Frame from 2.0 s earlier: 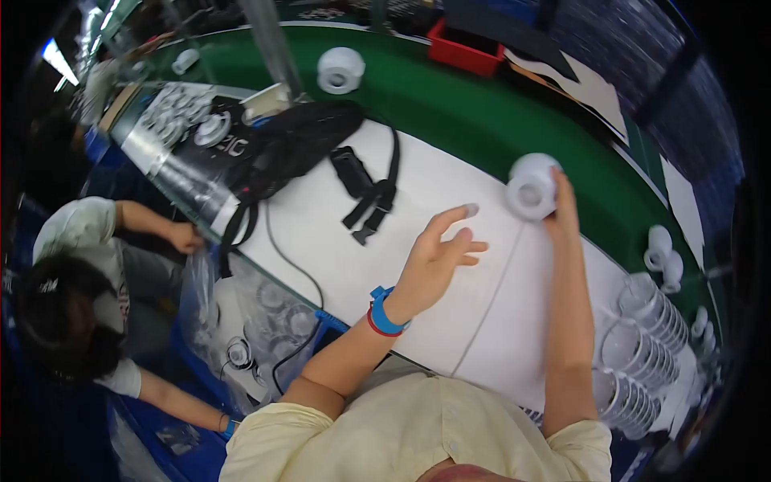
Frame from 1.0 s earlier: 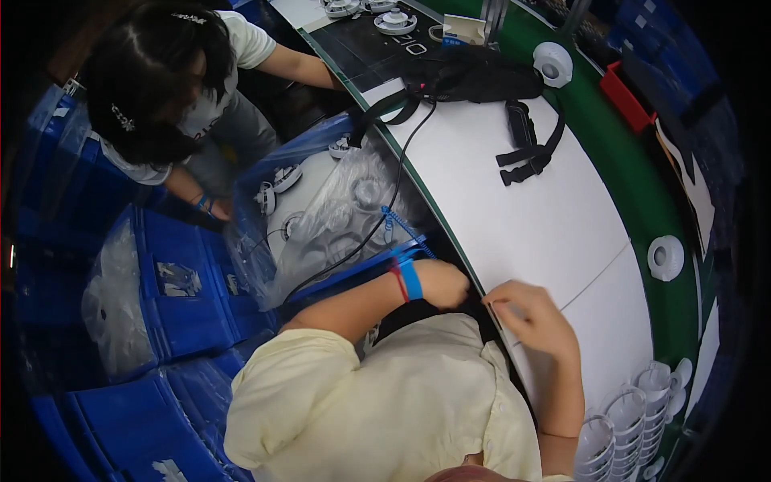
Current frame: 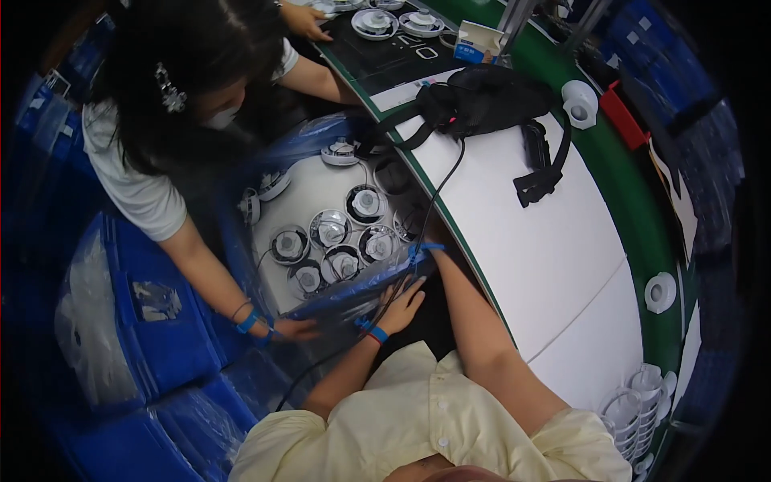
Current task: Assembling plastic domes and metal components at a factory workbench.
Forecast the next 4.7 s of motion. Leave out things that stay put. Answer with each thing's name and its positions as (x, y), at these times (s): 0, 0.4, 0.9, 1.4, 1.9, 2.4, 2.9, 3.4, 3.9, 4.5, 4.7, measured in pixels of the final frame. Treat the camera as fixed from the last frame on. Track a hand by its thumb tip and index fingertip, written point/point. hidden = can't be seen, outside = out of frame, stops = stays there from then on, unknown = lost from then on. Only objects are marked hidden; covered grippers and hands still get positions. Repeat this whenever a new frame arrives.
round white module with wires: (378, 245) (378, 245) (378, 245) (378, 245) (377, 261) (361, 254) (448, 302) (554, 217) (546, 217) stops
round white module with wires: (407, 224) (407, 224) (407, 224) (407, 224) (404, 240) (394, 239) (529, 272) (583, 195) (597, 208) (585, 203) (585, 203)
round white module with wires: (330, 229) (330, 229) (330, 229) (330, 229) (330, 229) (330, 229) (330, 229) (330, 229) (330, 229) (329, 244) (312, 228)
left hand: (425, 299)/(422, 281) (420, 296)/(420, 278) (412, 291)/(404, 275) (406, 313)/(412, 318) (372, 255)/(365, 254) (359, 257)/(353, 255) (433, 299)/(444, 274) (548, 224)/(526, 187) (372, 292)/(376, 290) (319, 237)/(315, 230) (302, 231)/(294, 226)

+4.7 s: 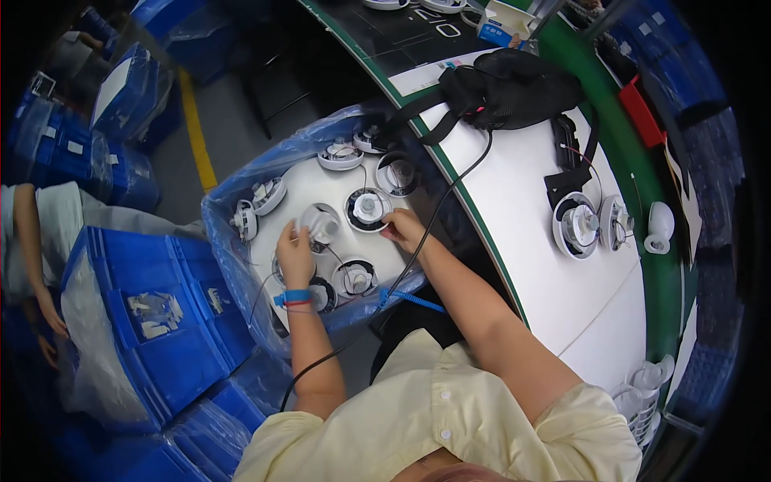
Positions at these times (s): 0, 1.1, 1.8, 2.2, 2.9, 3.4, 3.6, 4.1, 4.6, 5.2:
round white module with wires: (319, 225) (539, 157) (550, 155) stops
round white module with wires: (369, 210) (597, 261) (612, 251) stops
round white module with wires: (341, 157) (341, 157) (341, 157) (322, 171) (302, 138) (567, 264) (576, 306) (589, 304) stops
round white module with wires: (398, 174) (398, 174) (398, 174) (387, 179) (447, 275) (642, 309) (640, 260) (633, 227) stops
round white module with wires: (371, 141) (371, 141) (371, 141) (371, 141) hidden hidden hidden hidden (355, 147) (413, 143)
left hand: (307, 228)/(298, 222) (528, 154)/(518, 140) (348, 162)/(348, 169) (344, 170)/(334, 167) (287, 179)/(270, 151) (532, 245)/(533, 205) (557, 288)/(566, 262) (473, 190)/(494, 194) (354, 145)/(352, 150) (374, 181)/(377, 139)
right hand: (384, 219)/(387, 212) (607, 280)/(608, 266) (421, 225)/(419, 220) (417, 191)/(420, 188) (442, 280)/(456, 248) (634, 314)/(639, 299) (637, 268)/(636, 262) (637, 295)/(631, 282) (629, 301)/(628, 295) (550, 342)/(609, 302)

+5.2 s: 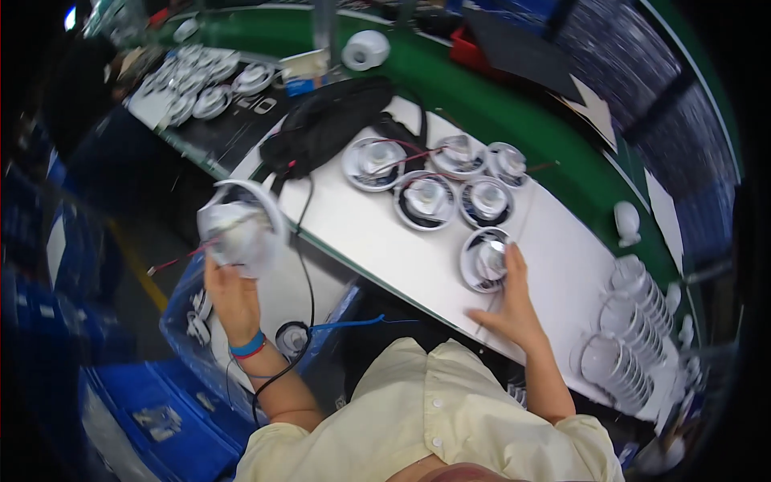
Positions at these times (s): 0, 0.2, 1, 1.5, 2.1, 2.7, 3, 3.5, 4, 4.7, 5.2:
round white module with wires: (487, 259) (487, 253) (463, 234) stops
round white module with wires: (507, 164) (507, 164) (510, 164) (437, 113) (422, 118) stops
round white module with wires: (242, 225) (416, 251) (368, 216) stops
round white module with wires: (272, 368) (272, 368) (272, 368) (272, 368) (272, 368) (258, 289) (254, 293) (231, 236) (245, 200) (512, 166) (517, 167)
round white module with wires: (201, 304) (201, 304) (201, 304) (201, 304) (201, 304) (201, 304) (201, 304) (209, 301) (192, 268) (501, 285) (519, 255)
left hand: (224, 265)/(220, 235) (374, 253)/(382, 225) (343, 215)/(336, 196) (340, 228)/(328, 206) (290, 313)/(283, 313) (253, 286)/(242, 278) (229, 293)/(225, 281) (200, 302)/(204, 298) (199, 288)/(190, 278) (489, 274)/(488, 246) (503, 253)/(500, 218)
right hand: (476, 312)/(513, 245) (475, 288)/(510, 233) (535, 171)/(526, 172) (460, 110)/(451, 113) (489, 74)/(481, 53) (271, 291)/(257, 268) (265, 300)/(260, 282) (240, 247)/(251, 239) (285, 182)/(272, 203) (516, 167)/(508, 176) (561, 245)/(559, 226)

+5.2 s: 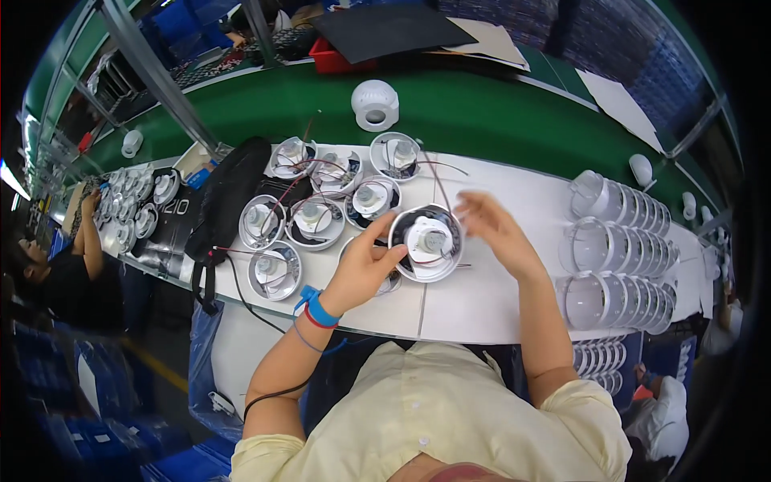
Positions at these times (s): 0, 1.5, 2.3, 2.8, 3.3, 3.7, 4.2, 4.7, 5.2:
round white module with wires: (426, 243) (472, 259) stops
blue strap with coiled cord: hidden hidden hidden hidden hidden hidden hidden (197, 386) (189, 415)
left hand: (405, 251)/(395, 215) (396, 280)/(416, 272) (409, 356)/(407, 354) (511, 304)/(519, 296) (513, 276)/(527, 267) (432, 369)/(437, 375) (207, 362)/(214, 364) (189, 297)/(195, 283) (207, 339)/(214, 342)
right hand: (471, 211)/(467, 189) (479, 301)/(493, 273) (497, 298)/(508, 270) (518, 297)/(513, 283) (491, 284)/(493, 275) (489, 376)/(474, 350) (395, 403)/(380, 393) (272, 376)/(260, 375) (263, 382)/(250, 371)

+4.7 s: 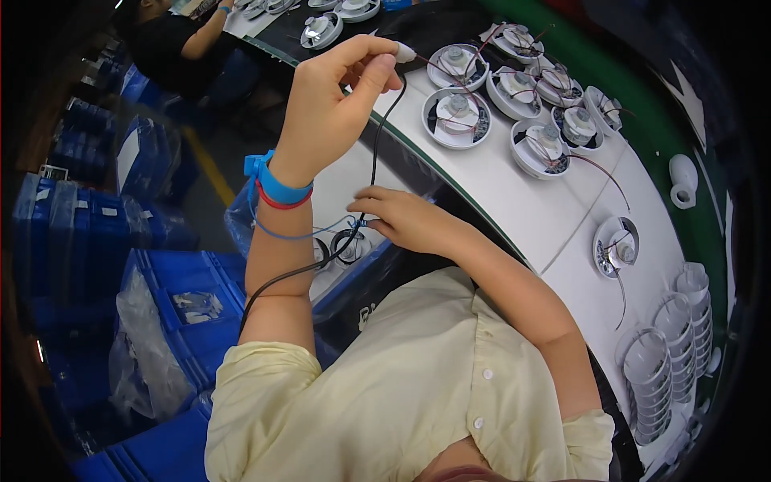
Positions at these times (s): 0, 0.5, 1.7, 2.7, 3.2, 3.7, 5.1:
blue strap with coiled cord: (275, 183) (243, 211) (276, 297) (306, 306) (329, 319) (284, 300) (329, 167)
left hand: (389, 62)/(401, 57) (347, 130)/(347, 141) (354, 260)/(353, 262) (361, 243)/(376, 252) (362, 241)/(379, 259) (339, 226)/(337, 251) (383, 157)/(391, 144)
right hand: (374, 218)/(361, 209) (365, 218)/(360, 198) (368, 245)/(363, 243) (370, 236)/(361, 232) (380, 242)/(377, 239) (376, 219)/(372, 210) (372, 155)/(383, 159)

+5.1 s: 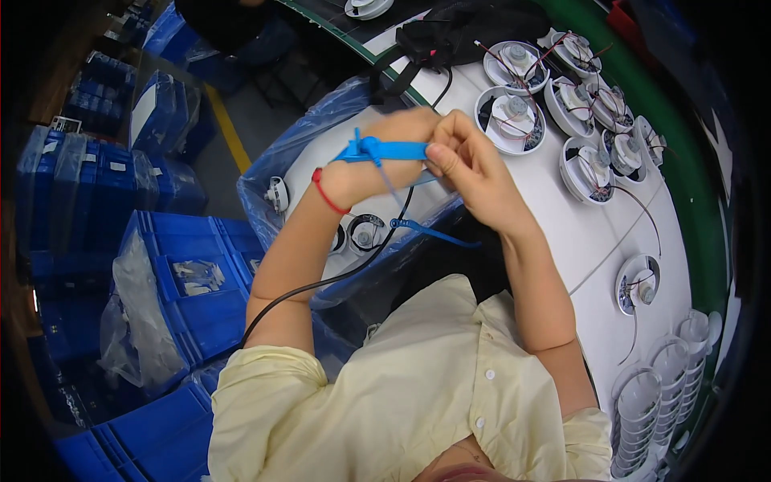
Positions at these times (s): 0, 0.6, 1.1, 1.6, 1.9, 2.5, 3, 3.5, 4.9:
blue strap with coiled cord: (376, 149) (342, 123) (333, 205) (370, 236) (361, 227) (412, 236) (386, 227) (410, 221) (559, 227)
left hand: (434, 148)/(444, 134) (323, 190)/(349, 193) (363, 230)/(369, 214) (387, 231)/(389, 226) (398, 234)/(401, 229) (402, 239)/(401, 282) (378, 238)/(372, 240) (395, 240)/(384, 213) (548, 258)/(555, 237)
right hand: (429, 145)/(438, 152) (378, 161)/(383, 159) (386, 224)/(381, 230) (410, 236)/(414, 232) (419, 230)/(420, 226) (427, 263)/(418, 263) (469, 243)/(453, 224) (433, 202)/(437, 190) (565, 258)/(584, 242)

